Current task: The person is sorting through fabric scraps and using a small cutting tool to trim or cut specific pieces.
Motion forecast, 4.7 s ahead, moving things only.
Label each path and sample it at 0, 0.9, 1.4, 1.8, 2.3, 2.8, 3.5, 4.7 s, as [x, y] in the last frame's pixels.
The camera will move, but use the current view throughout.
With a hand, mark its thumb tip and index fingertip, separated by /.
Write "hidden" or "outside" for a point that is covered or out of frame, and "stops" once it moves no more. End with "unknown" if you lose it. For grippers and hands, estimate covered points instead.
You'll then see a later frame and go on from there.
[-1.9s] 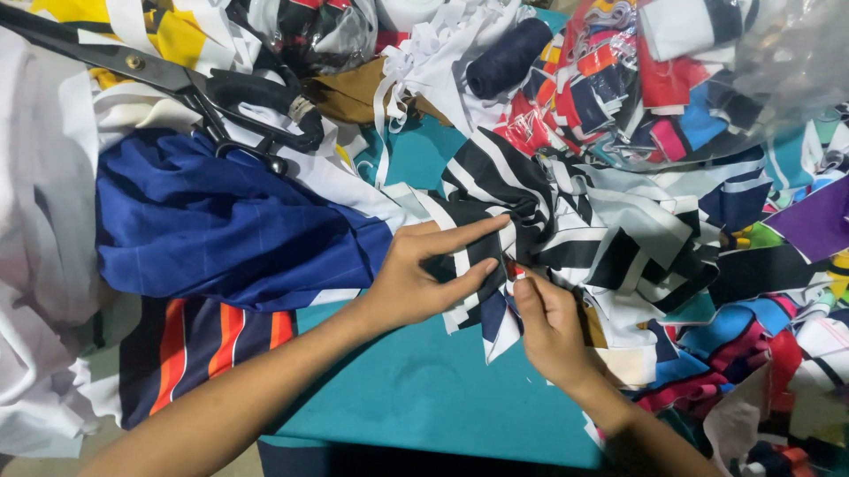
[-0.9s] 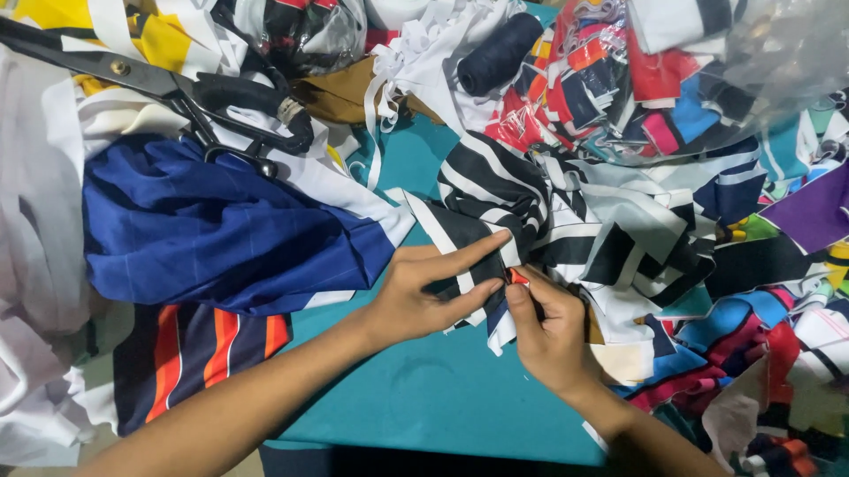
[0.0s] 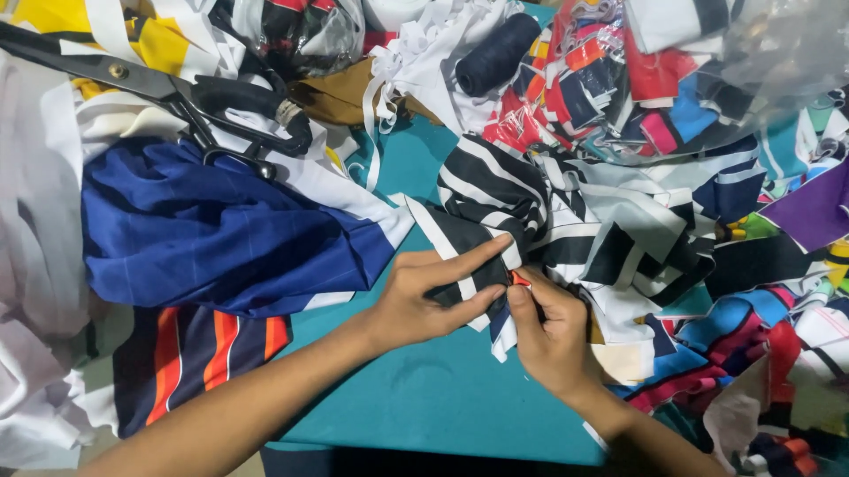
left hand: [499, 289]/[504, 238] [502, 301]/[504, 242] [504, 304]/[506, 239] [501, 278]/[499, 200] [480, 240]/[489, 206] [465, 226]/[468, 188] [486, 259]/[493, 215] [499, 270]/[504, 215]
right hand: [521, 287]/[499, 303] [518, 288]/[523, 322] [522, 286]/[526, 319] [529, 279]/[509, 307] [486, 280]/[493, 301] [501, 293]/[480, 271] [520, 283]/[488, 272] [524, 277]/[513, 316]

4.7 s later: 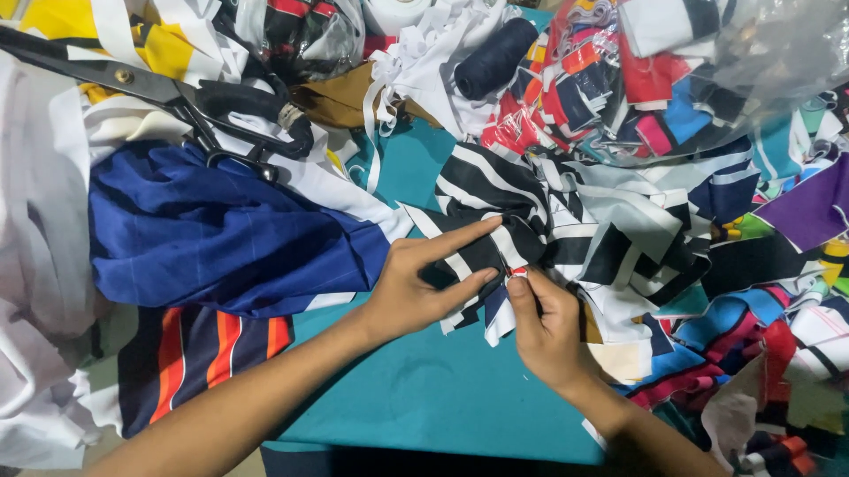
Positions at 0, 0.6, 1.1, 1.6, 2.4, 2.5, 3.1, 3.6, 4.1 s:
left hand: [496, 268]/[501, 214] [495, 274]/[504, 218] [496, 279]/[505, 220] [497, 278]/[505, 214] [498, 280]/[505, 211] [496, 279]/[503, 212] [499, 282]/[505, 216] [501, 289]/[506, 220] [503, 293]/[510, 219]

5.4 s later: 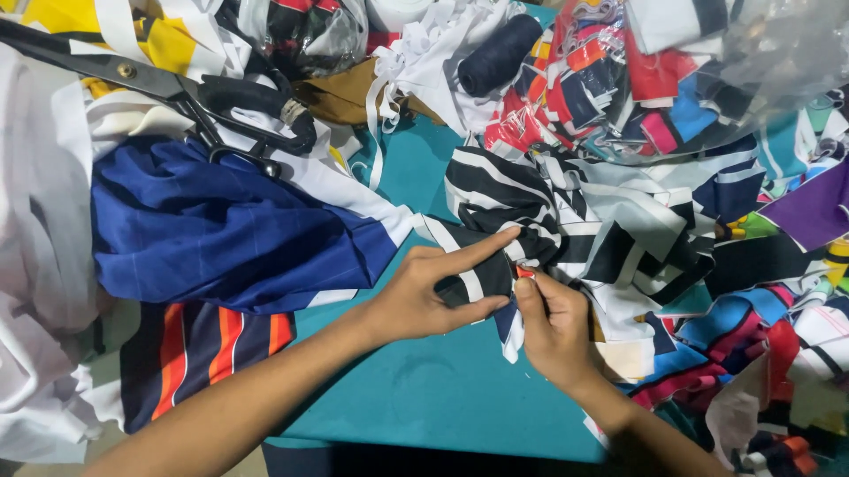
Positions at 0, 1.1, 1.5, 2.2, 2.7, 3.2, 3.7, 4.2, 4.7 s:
small red thread snips: [524, 273] [543, 291] [557, 266] [543, 277] [519, 269] stops
navy, orange and white fabric scrap: [509, 325] [515, 324] [531, 300] [529, 304] [506, 312] [501, 318] stops
left hand: [506, 301]/[517, 226] [469, 233]/[465, 173] [497, 261]/[505, 214] [491, 250]/[500, 206] [488, 249]/[485, 179] [487, 262]/[479, 181] [486, 268]/[474, 182] [491, 276]/[478, 183] [498, 280]/[493, 197]
right hand: [526, 276]/[524, 322] [523, 305]/[499, 285] [514, 269]/[526, 252] [504, 276]/[503, 282] [522, 280]/[497, 259] [520, 286]/[488, 285] [523, 283]/[490, 282] [519, 275]/[493, 270] [518, 284]/[495, 280]

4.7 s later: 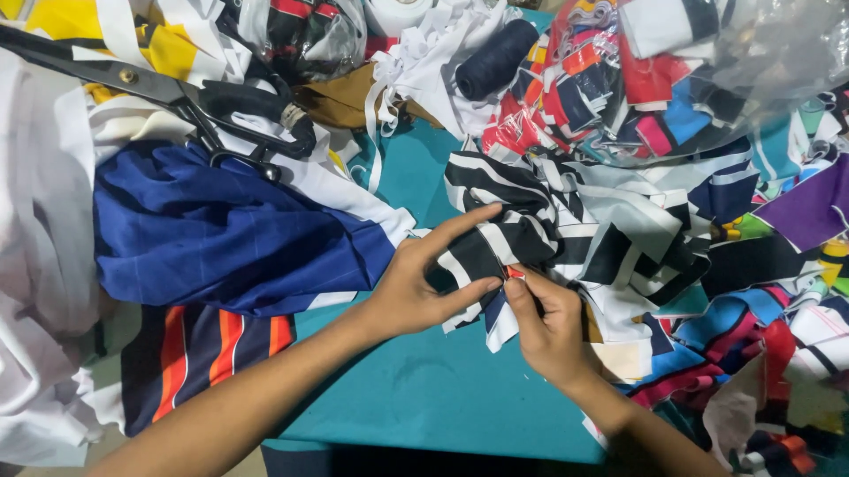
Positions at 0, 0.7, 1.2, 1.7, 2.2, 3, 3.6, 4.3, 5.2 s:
left hand: [495, 279]/[490, 197] [507, 284]/[512, 210] [505, 289]/[513, 215] [507, 292]/[516, 215] [506, 296]/[519, 219] [503, 296]/[513, 224] [502, 296]/[506, 214] [507, 303]/[519, 220] [504, 304]/[522, 224]
right hand: [516, 285]/[493, 281] [517, 282]/[494, 285] [518, 286]/[495, 287] [518, 283]/[494, 291] [520, 283]/[498, 302] [521, 278]/[518, 324] [517, 278]/[519, 323] stops

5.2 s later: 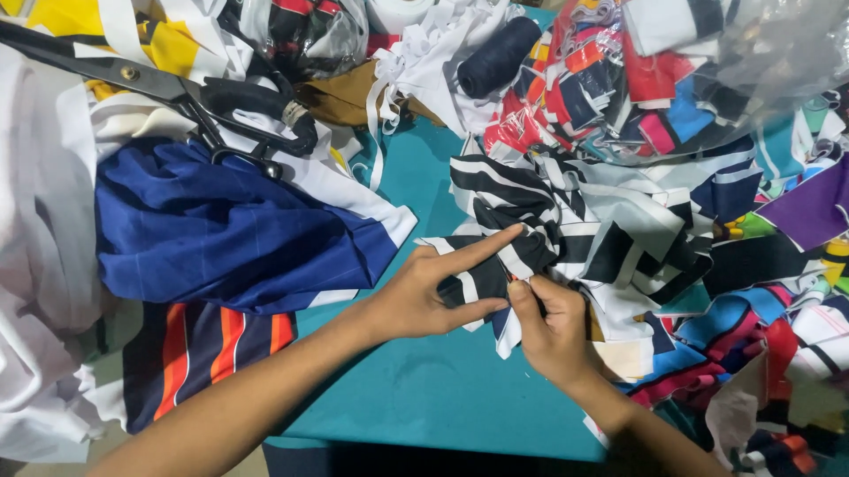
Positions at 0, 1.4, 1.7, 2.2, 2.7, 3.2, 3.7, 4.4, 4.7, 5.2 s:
left hand: [506, 304]/[524, 224] [475, 238]/[490, 181] [480, 238]/[476, 173] [481, 238]/[483, 200] [489, 254]/[496, 206] [494, 266]/[504, 210] [498, 278]/[511, 215] [494, 282]/[506, 219] [496, 285]/[508, 218] [499, 291]/[509, 220]
right hand: [517, 279]/[526, 326] [491, 288]/[490, 285] [494, 292]/[493, 300] [495, 283]/[494, 291] [514, 279]/[491, 260] [518, 283]/[495, 274] [518, 282]/[495, 278] [518, 283]/[497, 279] [520, 285]/[496, 285] [522, 283]/[498, 294]

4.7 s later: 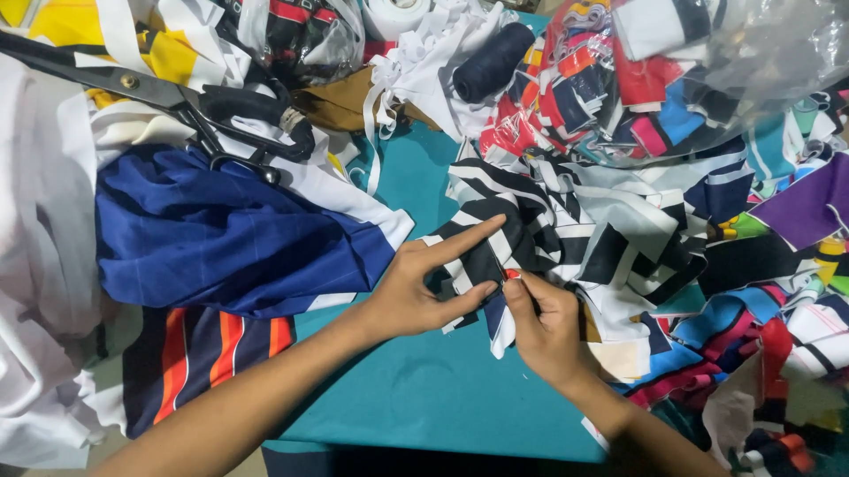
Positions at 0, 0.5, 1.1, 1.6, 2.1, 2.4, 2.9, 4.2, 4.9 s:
left hand: [492, 284]/[502, 218] [495, 290]/[503, 220] [498, 287]/[503, 208] [496, 288]/[504, 214] [496, 293]/[507, 220] [493, 292]/[502, 223] [498, 298]/[510, 225] [494, 305]/[510, 234] [493, 308]/[512, 237]
right hand: [517, 285]/[493, 286] [518, 283]/[495, 295] [516, 284]/[493, 282] [516, 286]/[497, 282] [516, 287]/[496, 286] [517, 286]/[497, 285] [516, 287]/[496, 289] [519, 284]/[496, 289] [521, 283]/[501, 304]

